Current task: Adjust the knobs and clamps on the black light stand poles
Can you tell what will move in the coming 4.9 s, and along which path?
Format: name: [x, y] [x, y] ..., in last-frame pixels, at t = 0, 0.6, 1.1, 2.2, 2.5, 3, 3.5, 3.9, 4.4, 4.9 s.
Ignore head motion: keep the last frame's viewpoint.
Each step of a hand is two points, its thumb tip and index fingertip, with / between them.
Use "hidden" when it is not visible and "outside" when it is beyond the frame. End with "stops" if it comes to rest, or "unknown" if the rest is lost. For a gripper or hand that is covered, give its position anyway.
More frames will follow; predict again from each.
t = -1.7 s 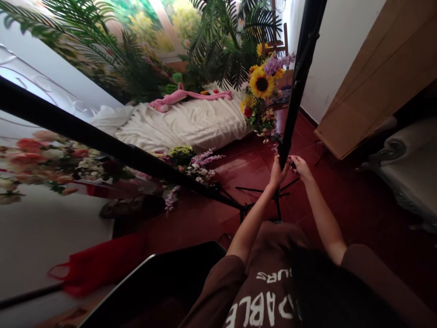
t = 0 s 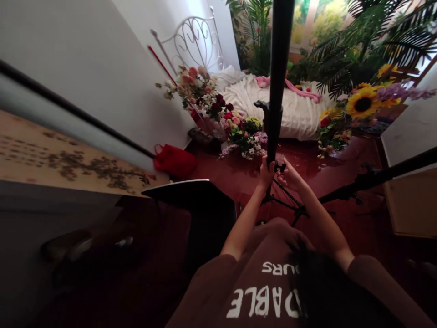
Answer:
left hand: [273, 162]/[271, 158] [272, 162]/[271, 158] [273, 163]/[272, 157] [273, 164]/[272, 156] [274, 165]/[271, 156] [273, 164]/[271, 158] [273, 163]/[272, 159] [272, 164]/[272, 159] [271, 176]/[267, 169] [311, 186]/[312, 184]
right hand: [284, 158]/[280, 174] [277, 167]/[288, 169] [273, 154]/[285, 131] [261, 129]/[268, 118] [259, 142]/[268, 134] [278, 172]/[284, 163] [281, 174]/[285, 164] [282, 164]/[286, 161] [292, 177]/[292, 178] [329, 198]/[330, 200]

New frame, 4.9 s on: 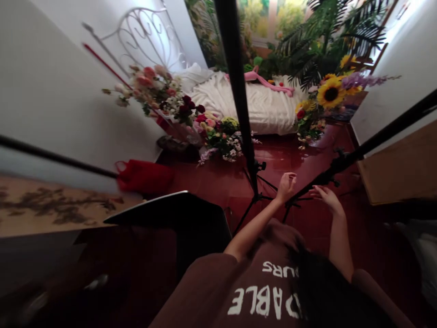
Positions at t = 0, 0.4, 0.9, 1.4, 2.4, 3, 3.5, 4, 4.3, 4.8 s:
black light stand: [345, 162] [355, 153] [352, 155] [352, 154] [358, 151] [360, 151] [358, 148] [362, 151] [359, 152] [354, 153]
left hand: [295, 178]/[295, 175] [334, 177]/[333, 169] [332, 177]/[331, 174] [332, 177]/[329, 173] [332, 177]/[330, 172] [332, 177]/[330, 172] [331, 177]/[330, 168] [333, 177]/[332, 172] stops
right hand: [313, 186]/[314, 188] [339, 189]/[337, 188] [334, 183]/[334, 184] [336, 184]/[337, 185] [361, 151]/[370, 140] [364, 133]/[359, 132] [334, 157]/[337, 157] [361, 124]/[359, 131] [352, 147]/[363, 140] [335, 192]/[336, 183]

